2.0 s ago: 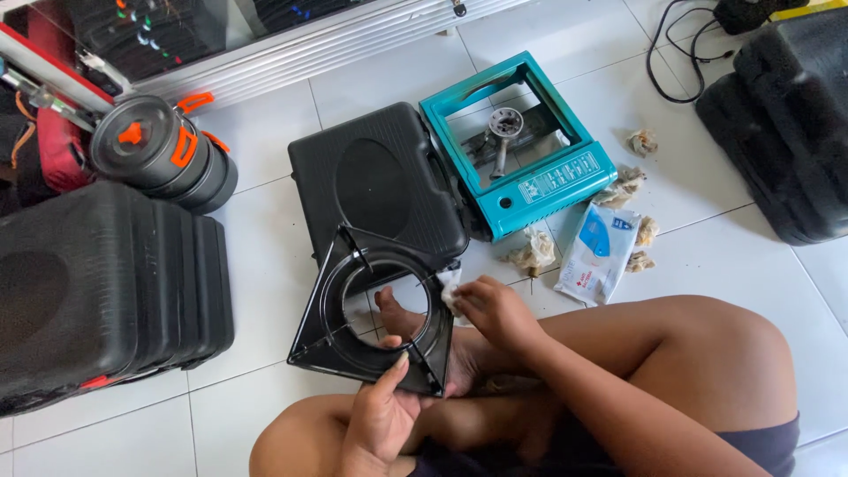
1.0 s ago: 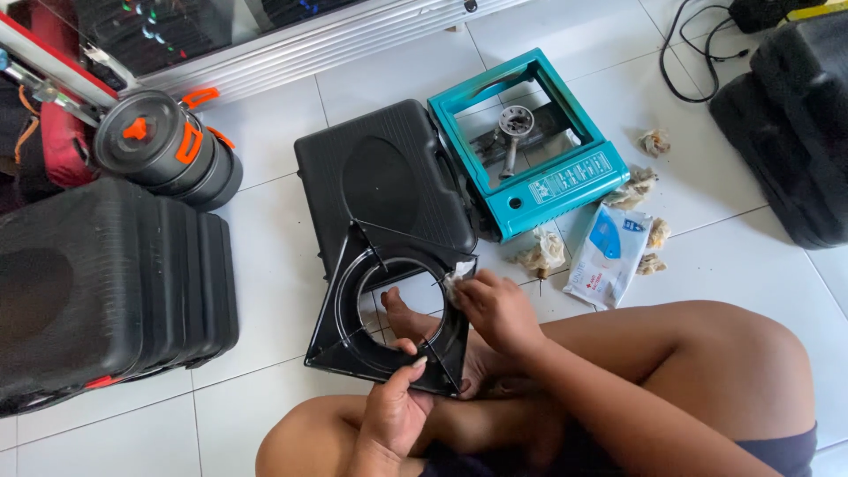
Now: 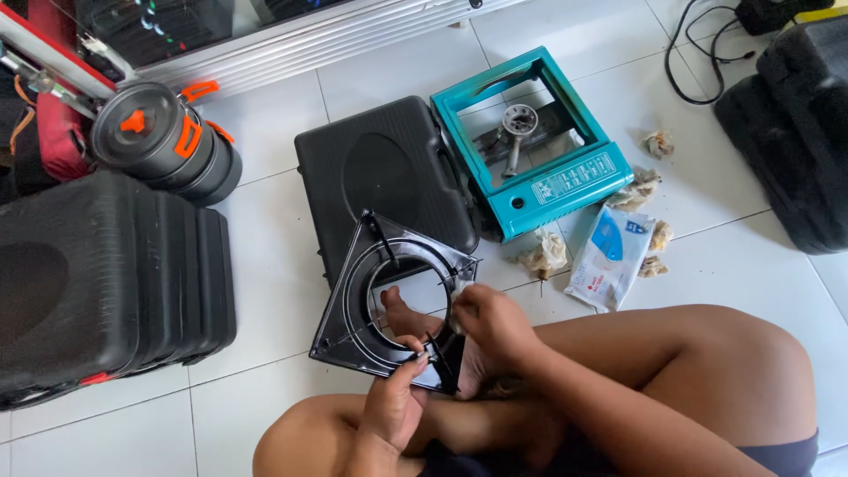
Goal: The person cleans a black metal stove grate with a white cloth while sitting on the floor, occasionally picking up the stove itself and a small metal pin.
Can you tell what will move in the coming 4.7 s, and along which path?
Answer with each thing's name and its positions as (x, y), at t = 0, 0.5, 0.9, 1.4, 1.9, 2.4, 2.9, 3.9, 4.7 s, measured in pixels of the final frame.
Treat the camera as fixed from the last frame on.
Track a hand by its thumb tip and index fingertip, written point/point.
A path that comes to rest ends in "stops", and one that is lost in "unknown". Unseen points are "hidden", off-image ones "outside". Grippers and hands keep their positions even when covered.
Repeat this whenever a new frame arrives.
black metal stove grate: (400, 305) (406, 305) (406, 302) (456, 316) (432, 326) (435, 327) (387, 310) (383, 305) (381, 305)
white cleaning cloth: (460, 290) (471, 276) (471, 289) (501, 278) (486, 325) (493, 334) (477, 319) (441, 315) (448, 318)
left hand: (426, 359)/(415, 351) (433, 358)/(422, 349) (417, 358)/(416, 329) (353, 334)/(416, 331) (357, 330)/(399, 334) (358, 331)/(402, 338) (334, 335)/(372, 336) (334, 338)/(369, 336) (330, 343)/(367, 336)
right hand: (457, 309)/(461, 313) (474, 285)/(479, 287) (474, 287)/(485, 292) (511, 282)/(504, 279) (500, 340)/(489, 340) (503, 349)/(491, 345) (491, 342)/(470, 321) (443, 363)/(433, 306) (437, 366)/(434, 315)

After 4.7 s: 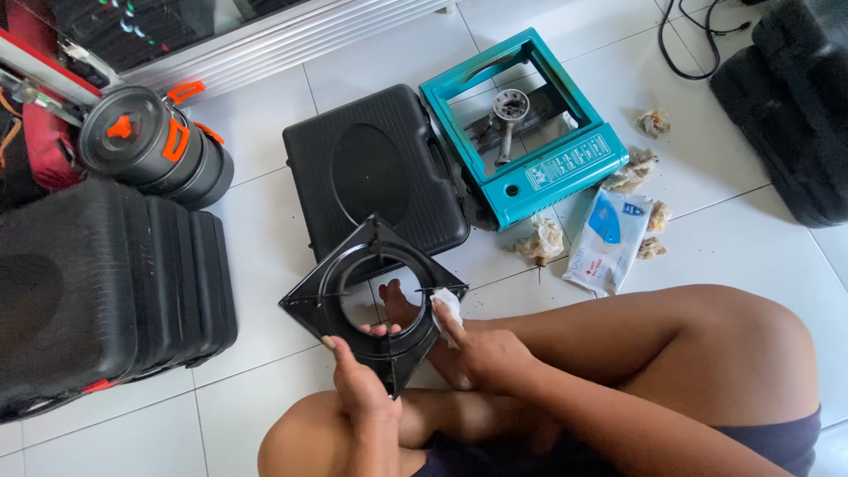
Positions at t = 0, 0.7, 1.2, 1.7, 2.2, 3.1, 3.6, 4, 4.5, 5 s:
black metal stove grate: (379, 299) (393, 301) (406, 304) (415, 303) (431, 312) (395, 295) (393, 290) (403, 278) (396, 295) (389, 301)
white cleaning cloth: (447, 310) (463, 305) (576, 296) (507, 301) (488, 303) (500, 313) (496, 304) (450, 345) (448, 353) (451, 344)
left hand: (330, 339)/(366, 331) (333, 335)/(374, 333) (336, 332)/(379, 334) (345, 327)/(389, 334) (359, 327)/(401, 334) (331, 331)/(372, 328) (332, 338)/(376, 330) (364, 340)/(405, 326) (285, 370)/(368, 342) (279, 362)/(357, 335)
right hand: (437, 358)/(433, 307) (471, 336)/(461, 306) (593, 278)/(549, 279) (512, 305)/(508, 300) (487, 302)/(500, 299) (500, 299)/(487, 277) (492, 291)/(487, 285) (437, 334)/(429, 320) (439, 354)/(440, 351) (441, 326)/(441, 349)

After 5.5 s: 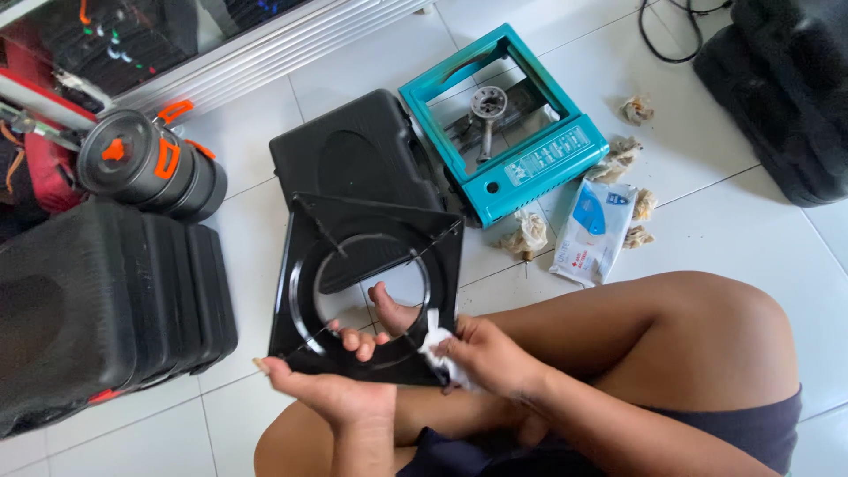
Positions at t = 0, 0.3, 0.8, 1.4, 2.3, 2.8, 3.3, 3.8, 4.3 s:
black metal stove grate: (370, 289) (366, 287) (382, 289) (407, 313) (369, 294) (369, 298) (360, 297) (355, 288) (356, 296)
white cleaning cloth: (440, 347) (446, 365) (464, 302) (477, 277) (437, 310) (437, 306) (432, 298) (414, 341) (438, 310)
left hand: (261, 364)/(333, 338) (255, 362)/(327, 331) (274, 356)/(351, 330) (323, 347)/(379, 350) (322, 355)/(365, 337) (326, 358)/(370, 343) (322, 361)/(363, 342) (315, 354)/(353, 330) (307, 360)/(353, 340)
right hand: (433, 345)/(440, 353) (440, 369)/(426, 351) (462, 287)/(458, 316) (468, 267)/(466, 285) (448, 354)/(429, 314) (455, 353)/(435, 302) (445, 355)/(434, 295) (434, 394)/(397, 342) (452, 357)/(428, 305)

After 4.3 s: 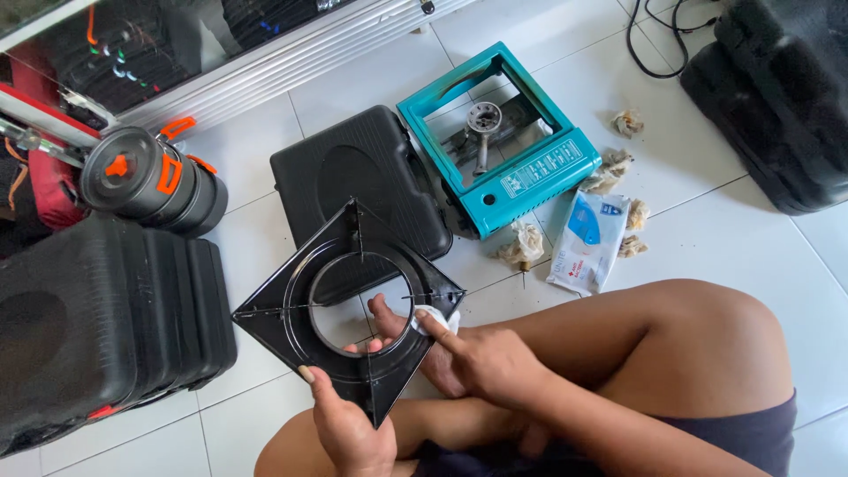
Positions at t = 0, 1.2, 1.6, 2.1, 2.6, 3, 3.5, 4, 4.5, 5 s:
black metal stove grate: (355, 306) (349, 313) (348, 314) (346, 319) (330, 323) (346, 324) (333, 319) (335, 310) (352, 311) (369, 309)
white cleaning cloth: (436, 319) (471, 302) (471, 304) (463, 317) (485, 304) (467, 316) (470, 315) (458, 331) (471, 327) (467, 330)
left hand: (307, 371)/(352, 351) (295, 383)/(342, 366) (293, 385)/(346, 366) (282, 383)/(335, 368) (254, 394)/(309, 381) (270, 390)/(331, 378) (254, 385)/(315, 375) (278, 389)/(336, 365) (305, 396)/(360, 370) (333, 393)/(378, 371)
right hand: (450, 366)/(426, 315) (466, 300)/(481, 300) (467, 300)/(469, 304) (465, 316)/(468, 323) (487, 316)/(473, 315) (460, 348)/(469, 315) (471, 309)/(465, 314) (456, 310)/(457, 319) (461, 302)/(473, 313) (471, 307)/(466, 318)

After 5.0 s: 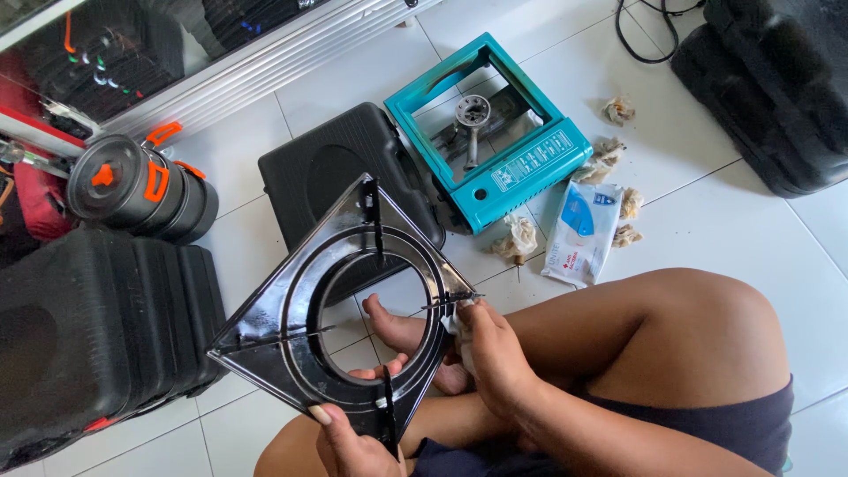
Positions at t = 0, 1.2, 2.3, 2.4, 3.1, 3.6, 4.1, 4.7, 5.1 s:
black metal stove grate: (360, 315) (371, 314) (363, 294) (371, 289) (411, 323) (381, 285) (334, 262) (357, 289) (382, 277)
white cleaning cloth: (461, 331) (463, 338) (444, 344) (456, 339) (504, 248) (504, 311) (428, 268) (428, 260) (428, 254)
black plastic carrying case: (350, 195) (350, 195) (350, 195) (350, 195) (350, 195) (350, 195) (356, 198) (381, 237) (379, 236)
left hand: (327, 403)/(372, 377) (342, 399)/(380, 373) (327, 378)/(363, 354) (340, 375)/(373, 352) (332, 349)/(388, 357) (333, 321)/(374, 315) (295, 306)/(331, 289) (314, 328)/(354, 315) (371, 311)/(382, 310)
right hand: (465, 308)/(460, 319) (471, 303)/(449, 317) (431, 312)/(432, 326) (440, 305)/(436, 311) (510, 239)/(494, 249) (491, 285)/(498, 289) (437, 266)/(438, 257) (475, 313)/(467, 287) (432, 265)/(436, 260)

